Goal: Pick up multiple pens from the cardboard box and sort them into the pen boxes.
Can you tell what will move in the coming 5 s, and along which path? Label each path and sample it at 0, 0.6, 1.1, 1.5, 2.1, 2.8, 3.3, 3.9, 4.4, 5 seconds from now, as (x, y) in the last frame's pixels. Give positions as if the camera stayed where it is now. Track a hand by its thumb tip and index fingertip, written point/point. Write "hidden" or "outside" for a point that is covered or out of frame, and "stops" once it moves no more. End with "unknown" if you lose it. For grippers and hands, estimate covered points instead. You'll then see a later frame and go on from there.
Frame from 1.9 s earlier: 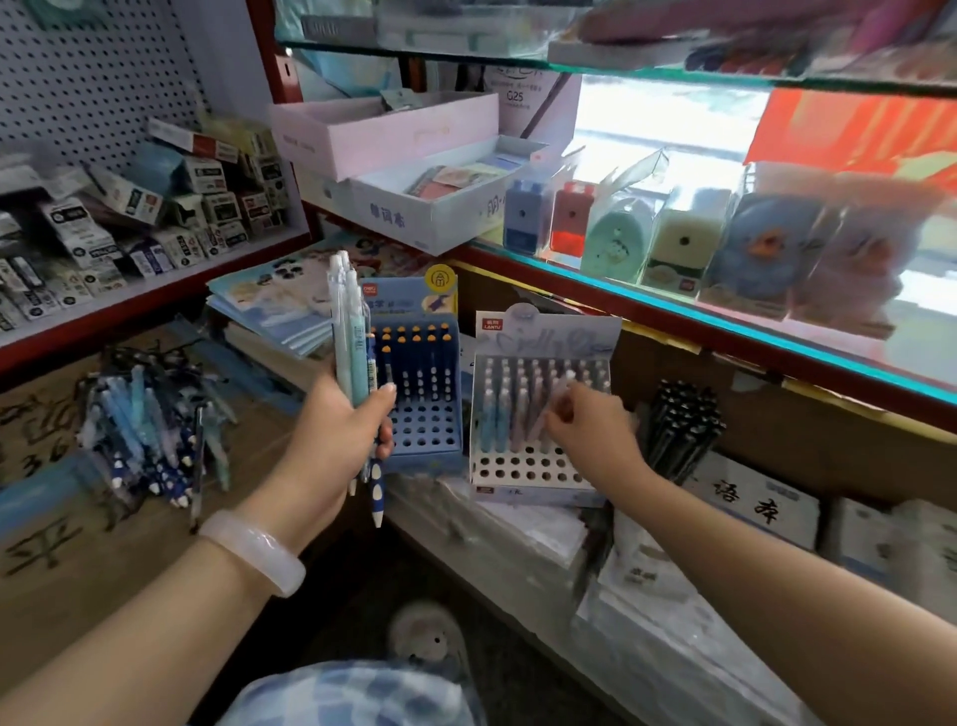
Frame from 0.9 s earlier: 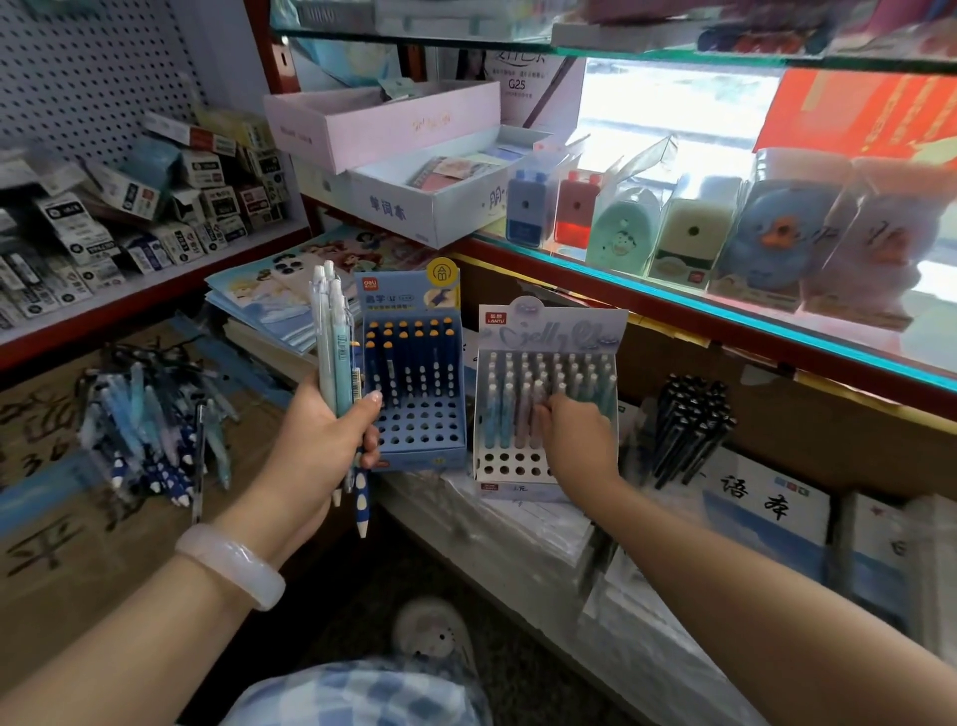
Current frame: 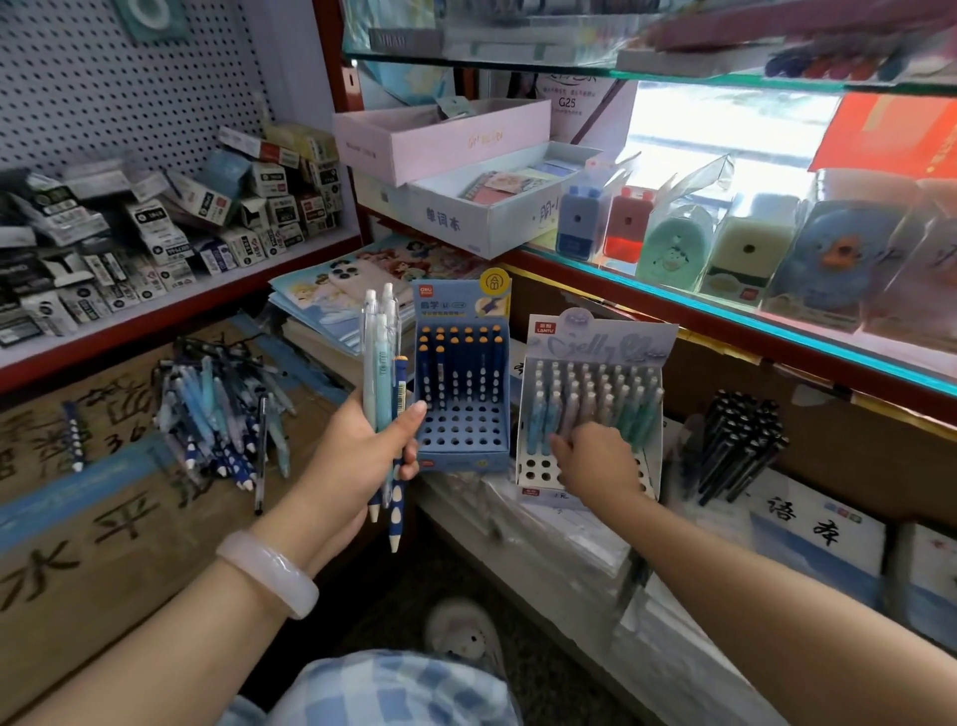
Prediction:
bunch of pastel and navy pens: (381, 392) (358, 409) (333, 419) (329, 423) (326, 436) (369, 425) (430, 426) (425, 430) (433, 435) (494, 438)
navy dotted pencil: (398, 454) (405, 430) (475, 359) (464, 368) hidden hidden hidden hidden hidden hidden
pale grey-green pen: hidden (379, 409) (361, 411) (358, 409) (356, 421) (530, 380) (628, 409) (620, 426) stops
teal pen: hidden (365, 393) (348, 398) (346, 396) (349, 407) (388, 399) (458, 399) (454, 402) (475, 403) (595, 387)
pale grey-green pen: hidden hidden hidden hidden hidden hidden hidden hidden (435, 404) (500, 407)
left hand: (423, 401)/(412, 397) (380, 413)/(386, 403) (360, 423)/(363, 414) (357, 425)/(360, 415) (359, 432)/(360, 420) (392, 417)/(395, 415) (455, 420)/(461, 419) (453, 424)/(459, 422) (463, 433)/(473, 437) (520, 434)/(527, 438)
right hand: (551, 435)/(565, 467) (426, 371)/(420, 384) (472, 332)/(480, 325) (458, 344)/(468, 343) (441, 385)/(449, 405) (555, 340)/(549, 342) (633, 378)/(630, 385) (628, 419)/(633, 432) (501, 359)/(481, 363) (628, 341)/(623, 339)

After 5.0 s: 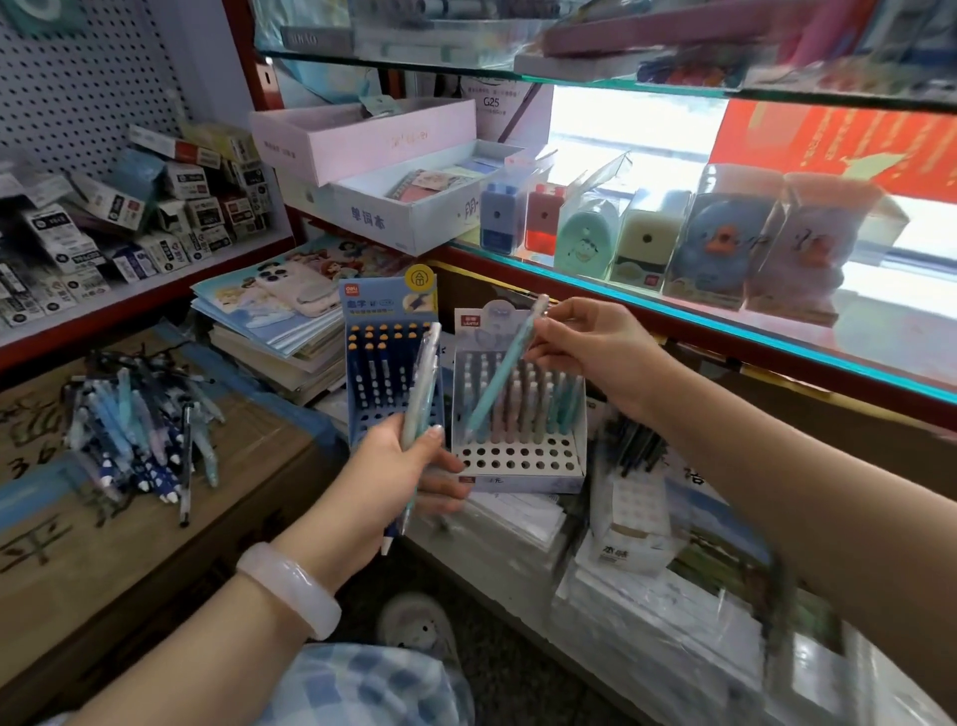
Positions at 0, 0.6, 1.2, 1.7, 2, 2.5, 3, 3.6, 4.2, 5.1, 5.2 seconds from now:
bunch of pastel and navy pens: (414, 427) (403, 421) (399, 426) (415, 431) (393, 402) (403, 405) (400, 415) (405, 424) hidden hidden hidden
teal pen: (504, 371) (563, 401) (559, 411) (558, 411) (558, 412) (558, 412) (558, 412) hidden hidden hidden hidden
teal pen: hidden (417, 415) (420, 412) (442, 407) (533, 375) (576, 401) (571, 409) hidden hidden hidden hidden
pale grey-green pen: (419, 397) (399, 393) (399, 395) (419, 396) (392, 370) (404, 379) (402, 389) (405, 392) (446, 395) (530, 419) (528, 417)
navy dotted pencil: hidden (400, 454) (398, 459) (412, 465) (400, 429) (411, 427) (409, 433) (415, 444) (410, 440) (372, 427) (370, 422)
left hand: (439, 421)/(446, 424) (420, 411)/(441, 416) (419, 417)/(435, 423) (436, 420)/(453, 430) (416, 391)/(436, 381) (420, 398)/(436, 395) (416, 411)/(432, 407) (423, 428)/(431, 414) (449, 433)/(445, 417) (370, 418)/(378, 399) (370, 415)/(382, 398)
right hand: (534, 327)/(530, 325) (569, 379)/(571, 382) (560, 393)/(573, 384) (458, 365)/(451, 377) (549, 335)/(552, 329) (582, 373)/(588, 376) (578, 384)/(583, 391) (545, 416)/(556, 433) (465, 335)/(460, 344) (532, 400)/(540, 404) (530, 400)/(537, 402)

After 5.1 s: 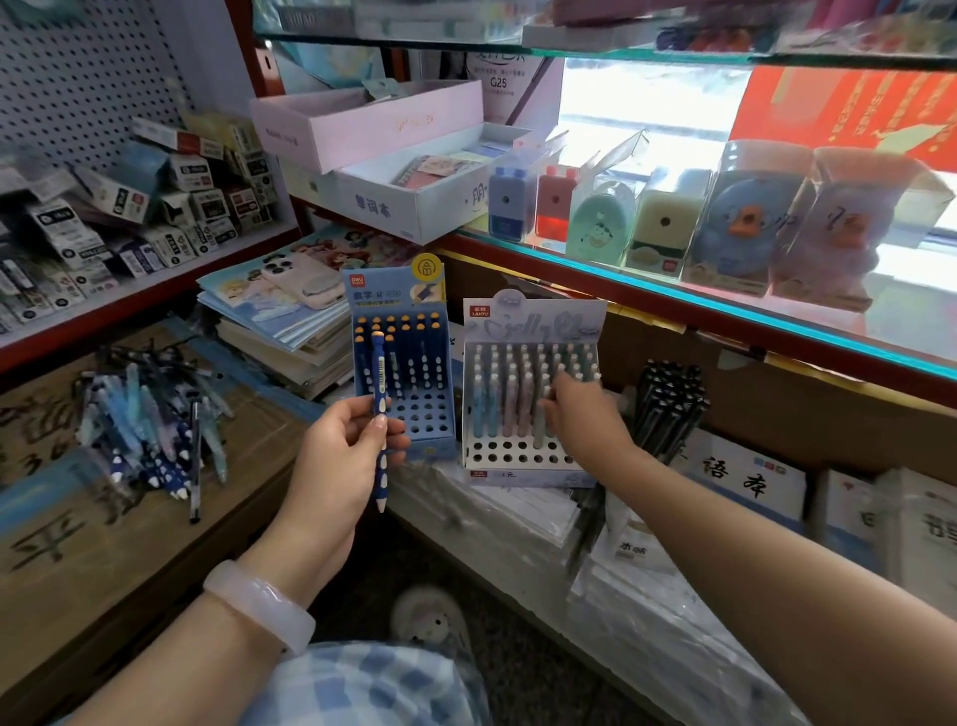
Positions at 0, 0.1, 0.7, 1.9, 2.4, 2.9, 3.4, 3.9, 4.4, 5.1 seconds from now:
navy dotted pencil: (380, 422) (378, 418) (373, 408) (416, 354) (414, 363) hidden hidden hidden hidden hidden
bunch of assorted pens: hidden hidden hidden hidden hidden hidden (78, 450) (101, 447) (97, 452) outside
left hand: (377, 413)/(386, 394) (377, 410)/(389, 393) (380, 408)/(383, 382) (273, 426)/(274, 391) (280, 432)/(286, 401) (209, 449)/(217, 418) (47, 432)/(40, 436) (135, 412)/(117, 425) (114, 440)/(96, 445) (18, 475)/(25, 483)
right hand: (545, 393)/(553, 396) (543, 393)/(549, 395) (380, 346)/(380, 347) (408, 323)/(419, 328) (408, 347)/(413, 350) (366, 314)/(361, 311) (135, 364)/(136, 359) (161, 371)/(155, 373) (205, 380)/(197, 381) (212, 379)/(209, 381)

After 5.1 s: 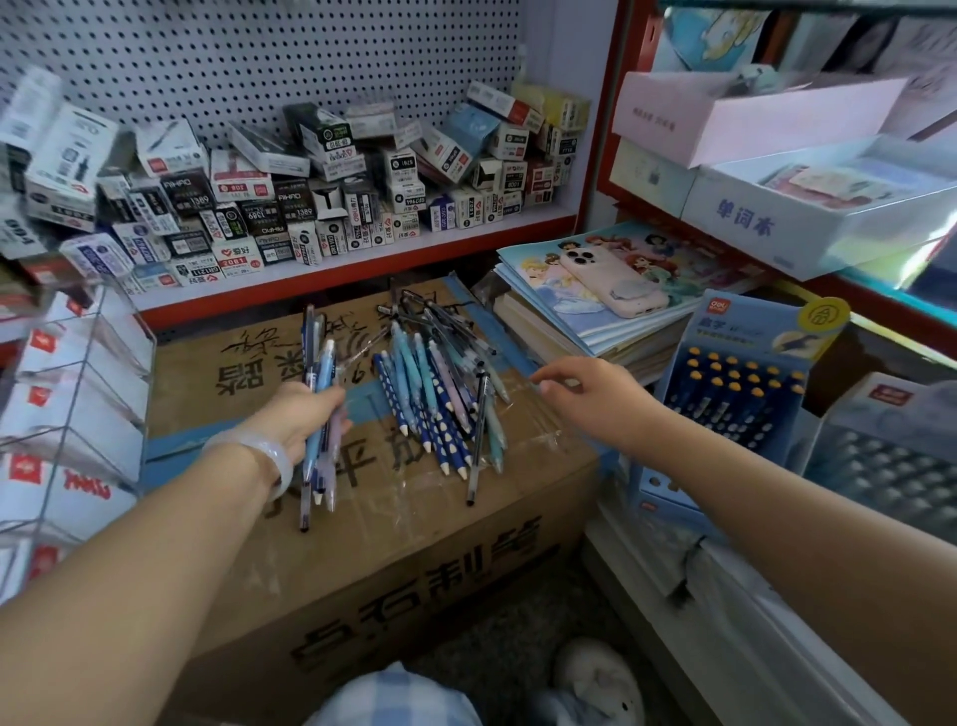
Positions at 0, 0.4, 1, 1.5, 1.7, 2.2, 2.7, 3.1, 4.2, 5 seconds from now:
bunch of assorted pens: (318, 419) (447, 375) (809, 409) outside outside (866, 523) (827, 520) (824, 530) outside outside
pink pen: hidden (458, 422) outside outside outside outside outside outside hidden hidden
left hand: (341, 395)/(343, 404) (470, 387)/(473, 398) (878, 406)/(901, 458) outside outside (934, 537)/(936, 575) (888, 540)/(888, 565) (897, 549)/(894, 576) outside outside
right hand: (538, 373)/(523, 369) (564, 361)/(546, 370) outside/(949, 382) outside outside outside (935, 542)/(925, 542) outside/(949, 483) outside outside

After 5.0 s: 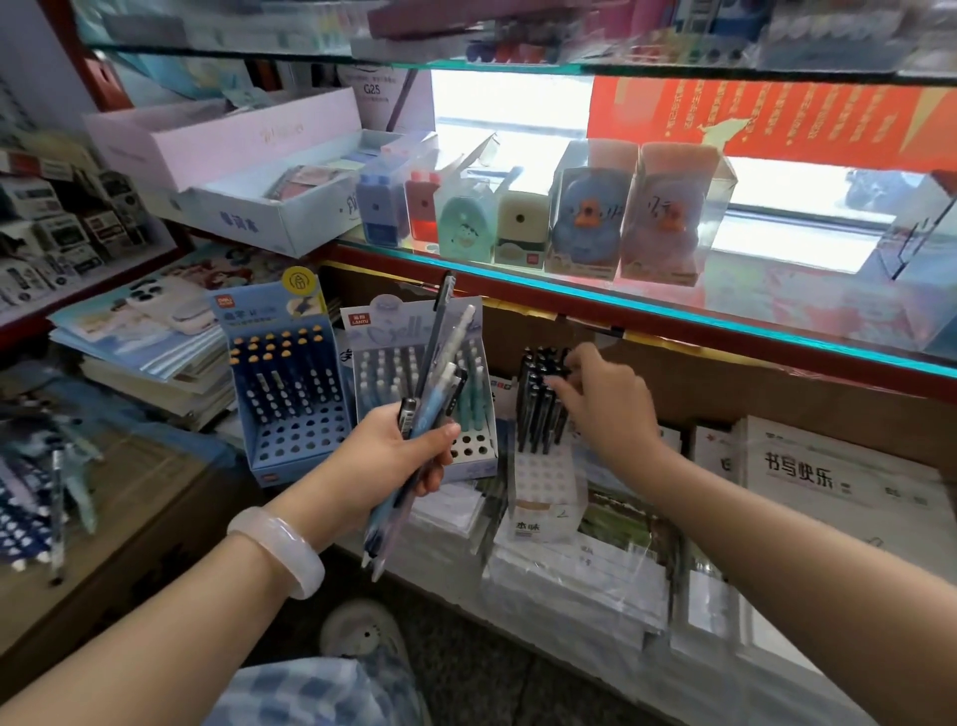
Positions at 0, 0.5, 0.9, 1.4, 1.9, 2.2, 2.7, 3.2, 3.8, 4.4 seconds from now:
bunch of assorted pens: (419, 424) (424, 446) (409, 434) (414, 424) (410, 433) (407, 444) (387, 445) (398, 441) (388, 451) (389, 457)
black gel pen: (431, 352) (465, 320) (587, 354) (570, 408) (563, 417) hidden hidden hidden hidden hidden
black gel pen: hidden hidden hidden hidden hidden (423, 441) (447, 400) (552, 397) (528, 430) hidden
pale grey-green pen: (446, 359) (452, 375) (422, 359) (422, 346) (418, 359) (420, 369) (399, 367) (411, 365) (403, 373) (421, 378)
left hand: (458, 424)/(450, 444) (463, 443)/(450, 460) (445, 409)/(443, 429) (448, 403)/(445, 420) (443, 414)/(443, 431) (449, 427)/(442, 434) (427, 412)/(418, 442) (427, 419)/(430, 447) (419, 426)/(421, 451) (429, 441)/(436, 454)
right hand: (548, 376)/(565, 367) (500, 253)/(490, 257) (596, 288)/(600, 289) (573, 381)/(582, 384) (561, 395)/(569, 392) (461, 383)/(458, 377) (473, 350)/(463, 354) (562, 359)/(566, 362) (532, 414)/(543, 423) (480, 355)/(470, 361)

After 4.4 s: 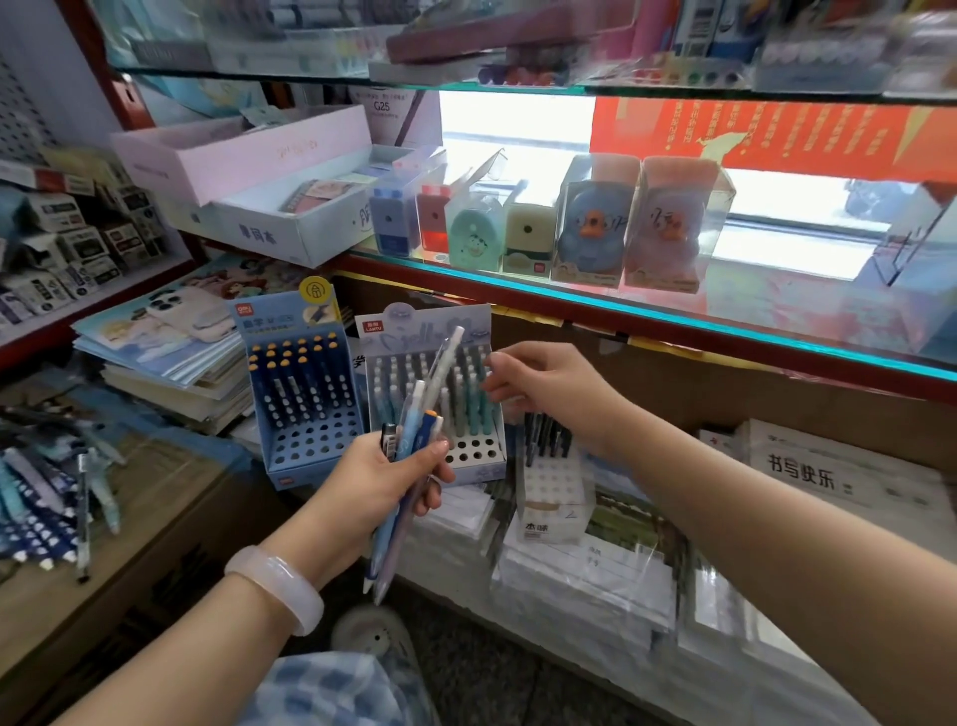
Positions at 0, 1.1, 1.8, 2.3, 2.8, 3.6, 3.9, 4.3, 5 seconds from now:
bunch of assorted pens: (407, 457) (346, 474) (329, 479) (329, 485) (325, 489) (292, 479) (295, 478) (293, 481) (299, 496)
pale grey-green pen: (437, 382) (466, 404) (458, 413) hidden hidden hidden hidden hidden hidden
pink pen: (405, 516) (358, 497) (345, 499) (354, 501) (358, 494) (424, 408) (427, 410) (430, 422) hidden
navy dotted pencil: (398, 501) (346, 492) (328, 493) (337, 499) (338, 499) (305, 485) (307, 487) (304, 488) (326, 500)
left hand: (445, 441)/(451, 454) (380, 423)/(395, 424) (363, 426)/(376, 423) (356, 419)/(374, 416) (347, 422)/(368, 423) (310, 411)/(326, 418) (312, 411)/(328, 419) (310, 429)/(329, 425) (329, 439)/(344, 428)
right hand: (492, 359)/(482, 365) (466, 382)/(473, 382) (458, 404)/(464, 407) (361, 410)/(356, 427) (361, 417)/(354, 429) (427, 379)/(433, 385) (433, 381)/(439, 386) (444, 406)/(442, 413) (328, 408)/(321, 427)

